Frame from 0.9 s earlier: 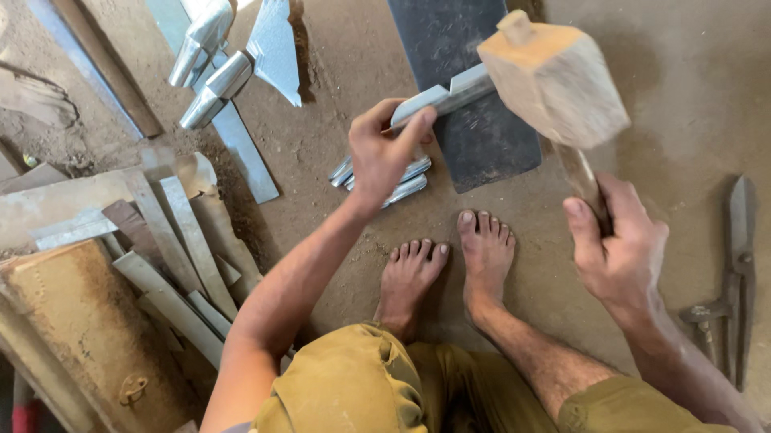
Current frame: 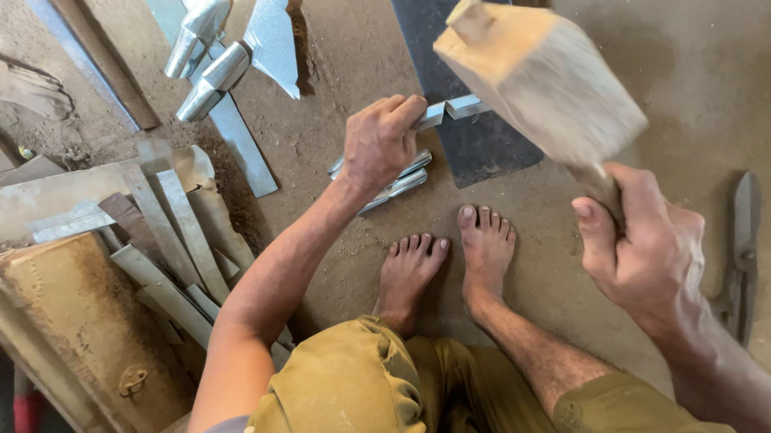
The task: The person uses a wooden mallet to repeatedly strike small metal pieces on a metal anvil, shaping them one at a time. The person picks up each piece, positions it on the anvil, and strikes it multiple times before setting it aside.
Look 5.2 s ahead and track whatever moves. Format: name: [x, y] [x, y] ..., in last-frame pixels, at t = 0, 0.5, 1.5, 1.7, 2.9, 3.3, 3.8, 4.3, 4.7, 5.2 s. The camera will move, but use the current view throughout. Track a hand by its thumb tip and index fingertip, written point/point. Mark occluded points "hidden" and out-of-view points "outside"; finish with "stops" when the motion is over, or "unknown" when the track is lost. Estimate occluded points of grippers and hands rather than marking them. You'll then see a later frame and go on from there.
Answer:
wooden mallet: [548, 90] [607, 71] [552, 96] [527, 156] [546, 91] [519, 126] [551, 109] [590, 85] [546, 96] [604, 88]
notched folded sheet metal piece: [445, 112] [436, 113] [432, 115] [432, 123] [432, 131] [434, 130] [438, 122] [434, 118] [435, 119] [464, 137]
left hand: [411, 120]/[417, 111] [404, 119]/[405, 116] [411, 115]/[403, 129] [427, 118]/[419, 147] [417, 134]/[401, 161] [426, 127]/[420, 144] [421, 118]/[398, 136] [418, 116]/[388, 136] [417, 116]/[391, 135] [441, 150]/[428, 129]
right hand: [568, 186]/[588, 175] [598, 188]/[615, 168] [577, 195]/[590, 182] [563, 210]/[580, 203] [561, 199]/[580, 202] [559, 221]/[587, 205] [563, 198]/[577, 158] [590, 192]/[609, 151] [566, 188]/[581, 155] [599, 212]/[624, 177]

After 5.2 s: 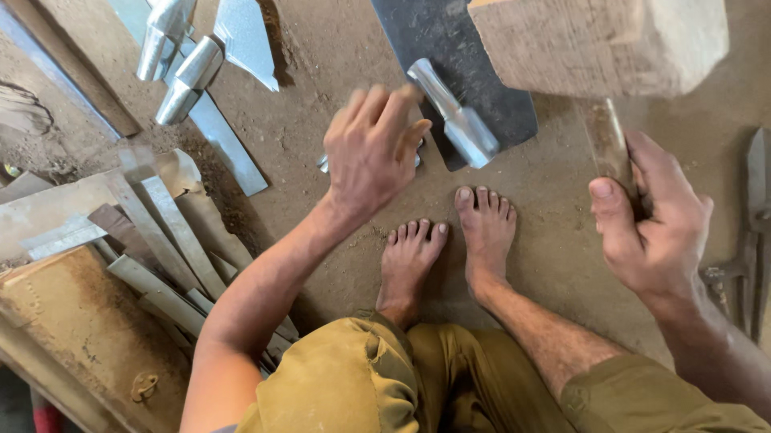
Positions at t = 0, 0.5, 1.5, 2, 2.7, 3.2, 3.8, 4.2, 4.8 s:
wooden mallet: [599, 46] [580, 72] [461, 87] [484, 78] [535, 38] [497, 73] [515, 82] [518, 77] [523, 38]
notched folded sheet metal piece: [453, 113] [431, 103] [420, 91] [409, 96] [420, 109] [433, 99] [434, 106] [427, 104] [414, 92]
left hand: [430, 129]/[414, 108] [413, 121]/[412, 106] [403, 108]/[408, 94] [392, 111]/[394, 99] [409, 128]/[402, 120] [421, 115]/[415, 107] [422, 120]/[415, 112] [411, 120]/[408, 107] [404, 107]/[397, 101]
right hand: [600, 182]/[626, 142] [587, 194]/[607, 137] [544, 169]/[560, 127] [557, 168]/[575, 128] [571, 160]/[590, 123] [557, 177]/[571, 144] [558, 175]/[577, 134] [561, 189]/[580, 132] [563, 160]/[583, 125]

